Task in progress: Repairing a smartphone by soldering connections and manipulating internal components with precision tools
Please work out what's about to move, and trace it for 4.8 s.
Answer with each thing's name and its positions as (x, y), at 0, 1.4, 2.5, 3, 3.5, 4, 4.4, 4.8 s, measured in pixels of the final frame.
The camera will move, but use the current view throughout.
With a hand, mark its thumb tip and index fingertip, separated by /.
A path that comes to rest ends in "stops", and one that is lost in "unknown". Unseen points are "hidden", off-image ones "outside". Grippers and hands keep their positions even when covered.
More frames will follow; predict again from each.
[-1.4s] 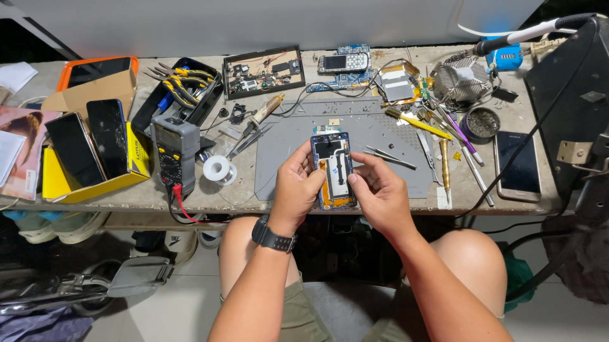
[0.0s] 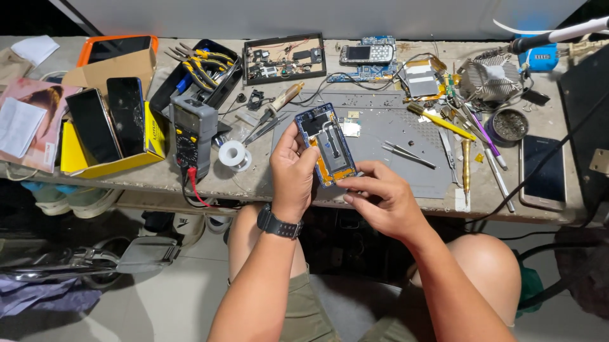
opened blue smartphone frame: (326, 144) (357, 164) (338, 142) (314, 149) (302, 147) (310, 152) stops
metal tweezers: (409, 155) (409, 155) (409, 155) (409, 155) (399, 153) (373, 172) (370, 159) (385, 184)
left hand: (318, 150)/(304, 112) (337, 152)/(339, 149) (325, 146)/(306, 117) (285, 135)/(321, 122) (271, 135)/(307, 114) (276, 138)/(320, 116) stops
right hand: (346, 194)/(339, 183) (364, 175)/(364, 165) (369, 176)/(376, 157) (358, 183)/(355, 174) (411, 156)/(409, 154) (363, 171)/(363, 165) (383, 163)/(391, 161) (363, 176)/(363, 174)

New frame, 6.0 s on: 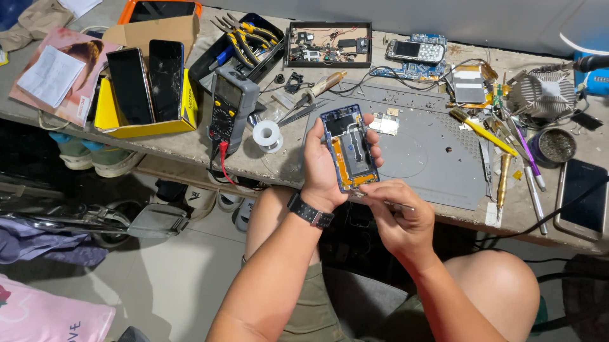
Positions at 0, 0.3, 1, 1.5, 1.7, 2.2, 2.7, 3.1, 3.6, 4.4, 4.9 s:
opened blue smartphone frame: (349, 148) (348, 149) (353, 154) (359, 155) (353, 151) (336, 149) (330, 149) (320, 154) (324, 154) (348, 159) (350, 160)
metal tweezers: (388, 201) (390, 199) (388, 199) (392, 193) (412, 187) (390, 208) (383, 208) (372, 210) (376, 209) (396, 203) (396, 199)
left hand: (320, 122)/(371, 117) (321, 124)/(369, 119) (332, 124)/(380, 129) (336, 125)/(385, 129) (326, 120)/(375, 122) (286, 131)/(347, 117) (283, 139)/(338, 120) (274, 146)/(316, 128) (280, 142)/(323, 130) (316, 133)/(364, 132) (317, 131)/(367, 134)
right hand: (361, 197)/(367, 195) (363, 196)/(370, 193) (364, 200)/(371, 198) (372, 192)/(380, 190) (390, 186)/(400, 184) (366, 201)/(378, 202) (362, 199)/(374, 202) (357, 194)/(360, 201) (358, 196)/(363, 201) (367, 200)/(385, 198) (368, 195)/(384, 195)

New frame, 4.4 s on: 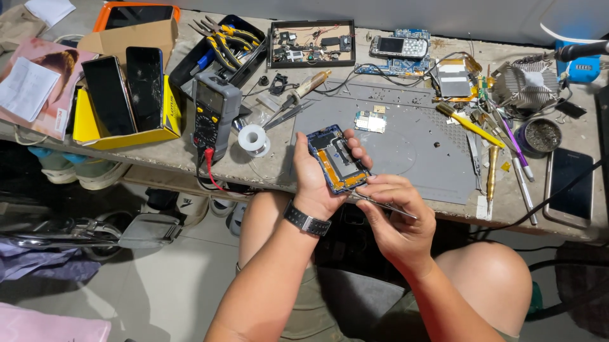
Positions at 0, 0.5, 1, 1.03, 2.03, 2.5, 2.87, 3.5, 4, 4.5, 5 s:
opened blue smartphone frame: (337, 160) (339, 161) (342, 163) (342, 163) (339, 163) (342, 163) (342, 164) (341, 164) (360, 155) (360, 144) (351, 158)
metal tweezers: (384, 204) (384, 201) (383, 199) (383, 199) (382, 195) (383, 193) (381, 190) (381, 191) (398, 185) (418, 178) (421, 169)
left hand: (303, 135)/(350, 132) (303, 133)/(354, 134) (309, 132)/(362, 138) (310, 132)/(362, 138) (308, 129)/(360, 139) (310, 127)/(362, 139) (310, 128)/(362, 140) (310, 128)/(363, 139) (364, 162)/(373, 140) (358, 140)/(370, 125) (350, 161)/(309, 118)
right hand: (356, 202)/(373, 200) (356, 197)/(372, 196) (357, 197)/(372, 195) (357, 197)/(372, 195) (361, 201)/(374, 193) (362, 198)/(373, 189) (362, 196)/(373, 186) (359, 196)/(371, 188) (380, 185)/(389, 182) (396, 179)/(407, 174) (406, 171)/(412, 164)

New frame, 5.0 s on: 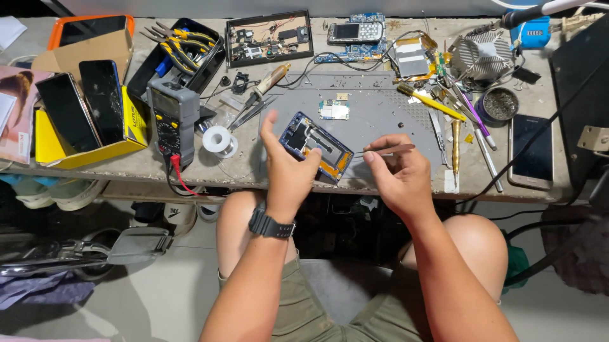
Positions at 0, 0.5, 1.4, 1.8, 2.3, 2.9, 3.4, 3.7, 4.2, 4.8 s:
opened blue smartphone frame: (316, 147) (315, 162) stops
metal tweezers: (384, 150) (369, 161) (370, 161) (371, 163) (368, 163) (365, 168) (366, 168) (368, 166) (364, 169) (363, 168)
left hand: (314, 151)/(269, 112) (314, 169)/(277, 145) (334, 176)/(335, 175) (332, 177)/(331, 177) stops
right hand: (370, 154)/(376, 146) (358, 171)/(359, 161) (358, 173)/(359, 162) (359, 173)/(362, 163) (352, 176)/(357, 165) (349, 179)/(351, 169) (350, 179)/(351, 169) (350, 178)/(352, 168) (351, 181)/(352, 171) (349, 177)/(351, 169)

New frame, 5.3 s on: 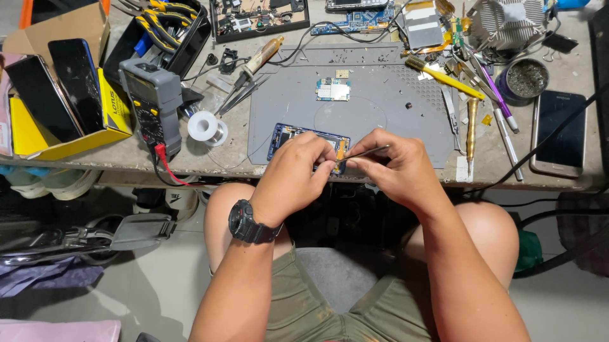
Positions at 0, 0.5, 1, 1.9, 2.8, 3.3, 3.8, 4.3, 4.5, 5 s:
metal tweezers: (366, 153) (370, 147) (385, 140) (387, 135) (366, 149) (364, 149) (365, 150) (369, 146) stops
right hand: (348, 162)/(349, 153) (350, 154)/(354, 145) (375, 149)/(377, 141) (371, 138)/(375, 131) (352, 160)/(353, 150) (352, 161)/(353, 150) (353, 159)/(354, 150) (356, 158)/(357, 146) stops

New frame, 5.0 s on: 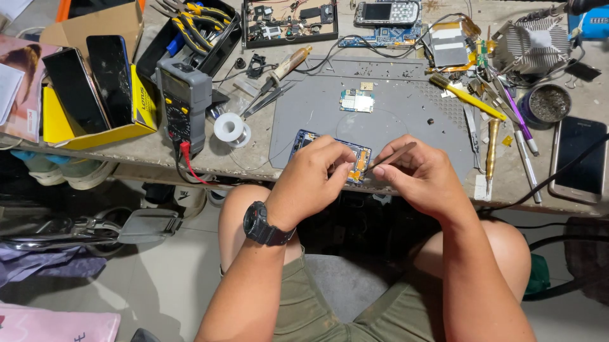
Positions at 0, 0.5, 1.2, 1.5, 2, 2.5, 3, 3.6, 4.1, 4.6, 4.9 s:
opened blue smartphone frame: (330, 157) (332, 158) (334, 157) (340, 158) (343, 161) (339, 164) (352, 118) (368, 129) stops
metal tweezers: (391, 157) (392, 157) (399, 152) (405, 147) (403, 142) (401, 150) (423, 157) (415, 171) (422, 163) (462, 134) (464, 136)
tiny silver phone component: hidden hidden (381, 175) (381, 175) (381, 175) (381, 175) (381, 175) (392, 184) (387, 175) (434, 122) (428, 111)
left hand: (346, 166)/(353, 164) (318, 141)/(315, 132) (302, 142)/(299, 129) (318, 140)/(315, 126) (335, 190)/(332, 158) (327, 183)/(307, 155) (317, 116)/(334, 102) (332, 126)/(350, 113) stops
right hand: (378, 169)/(380, 157) (377, 170)/(380, 158) (378, 164)/(382, 151) (384, 156)/(389, 143) (388, 147)/(391, 138) (386, 156)/(388, 147) (407, 169)/(406, 159) (400, 179)/(400, 172) (408, 169)/(408, 162) (445, 131)/(447, 125) (440, 129)/(446, 122)

